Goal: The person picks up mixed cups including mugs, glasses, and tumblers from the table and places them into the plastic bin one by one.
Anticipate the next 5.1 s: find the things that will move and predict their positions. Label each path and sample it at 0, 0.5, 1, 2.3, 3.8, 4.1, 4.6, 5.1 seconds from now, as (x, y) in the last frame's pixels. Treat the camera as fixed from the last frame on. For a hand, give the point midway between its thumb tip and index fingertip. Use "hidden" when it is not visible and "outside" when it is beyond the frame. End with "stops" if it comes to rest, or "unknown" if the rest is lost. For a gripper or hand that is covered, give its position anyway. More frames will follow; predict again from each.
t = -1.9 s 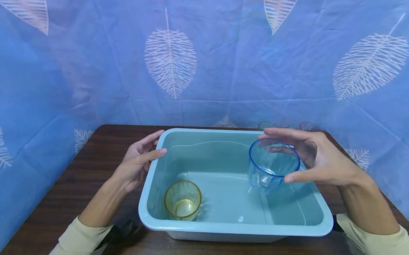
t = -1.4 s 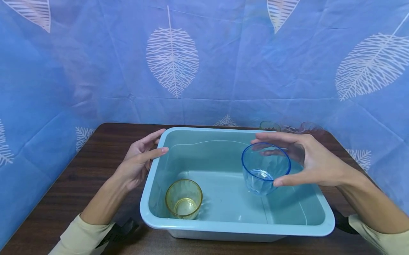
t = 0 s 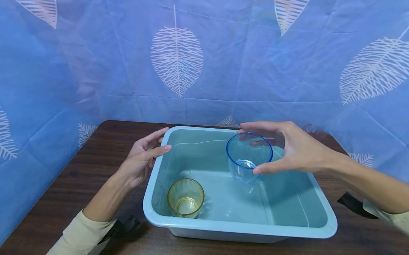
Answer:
clear blue cup: (249, 158) (237, 155) (228, 153) (211, 150) (192, 158) (190, 161) (188, 164) (187, 167)
right hand: (250, 147) (238, 145) (229, 142) (211, 140) (193, 149) (191, 153) (188, 159) (188, 163)

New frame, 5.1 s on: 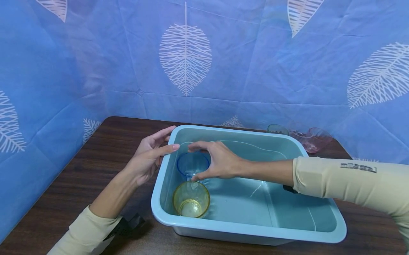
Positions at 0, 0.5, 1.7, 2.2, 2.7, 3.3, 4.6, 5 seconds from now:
right hand: (194, 163) (202, 148) (229, 131) (245, 122) (255, 123) (269, 121) (299, 117) (306, 115)

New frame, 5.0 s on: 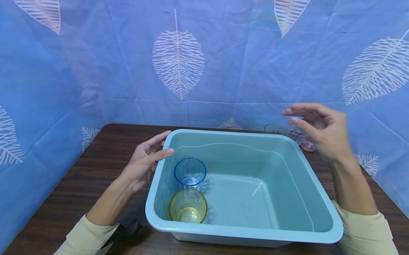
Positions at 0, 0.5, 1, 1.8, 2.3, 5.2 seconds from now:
right hand: (296, 115) (301, 114) (303, 113) (288, 116) (283, 121) (278, 133)

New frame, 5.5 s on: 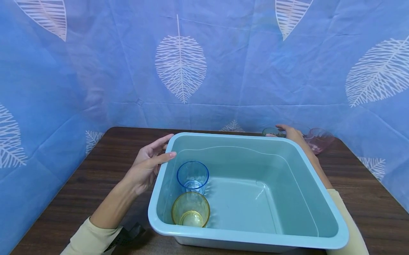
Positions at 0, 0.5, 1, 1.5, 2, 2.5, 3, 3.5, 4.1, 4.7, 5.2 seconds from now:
clear green cup: (272, 132) (272, 133) (270, 132) (270, 132) (271, 132) (275, 129) (279, 126) (284, 124) (286, 122) (292, 119) (296, 118)
right hand: (279, 131) (275, 130) (275, 129) (274, 129) (274, 129) (279, 122) (285, 116) (291, 111) (297, 108) (306, 103) (313, 101)

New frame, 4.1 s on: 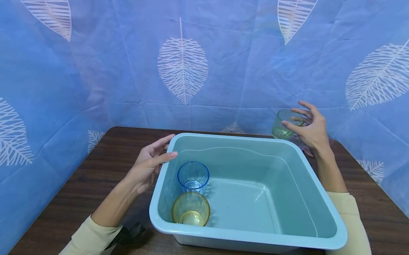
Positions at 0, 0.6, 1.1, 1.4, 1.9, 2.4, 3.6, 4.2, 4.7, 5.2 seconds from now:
clear green cup: (286, 125) (293, 122) (296, 121) (297, 121) (297, 124) (294, 126) (275, 140) (265, 148) (258, 157) (253, 158)
right hand: (297, 111) (306, 107) (313, 104) (314, 104) (316, 105) (315, 107) (289, 123) (275, 134) (263, 143) (257, 146)

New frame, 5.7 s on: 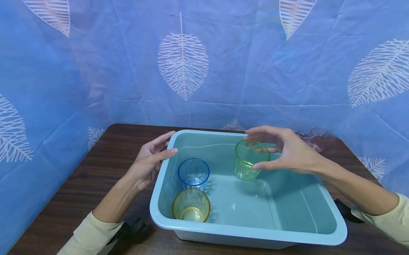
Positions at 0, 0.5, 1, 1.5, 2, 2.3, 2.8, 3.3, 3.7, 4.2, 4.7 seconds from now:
clear green cup: (251, 159) (245, 161) (239, 163) (235, 166) (232, 168) (229, 168) (225, 171) (225, 174) (224, 176) (222, 179) (222, 179)
right hand: (254, 148) (247, 152) (241, 153) (237, 156) (234, 157) (230, 159) (226, 165) (225, 168) (224, 170) (225, 165) (234, 158)

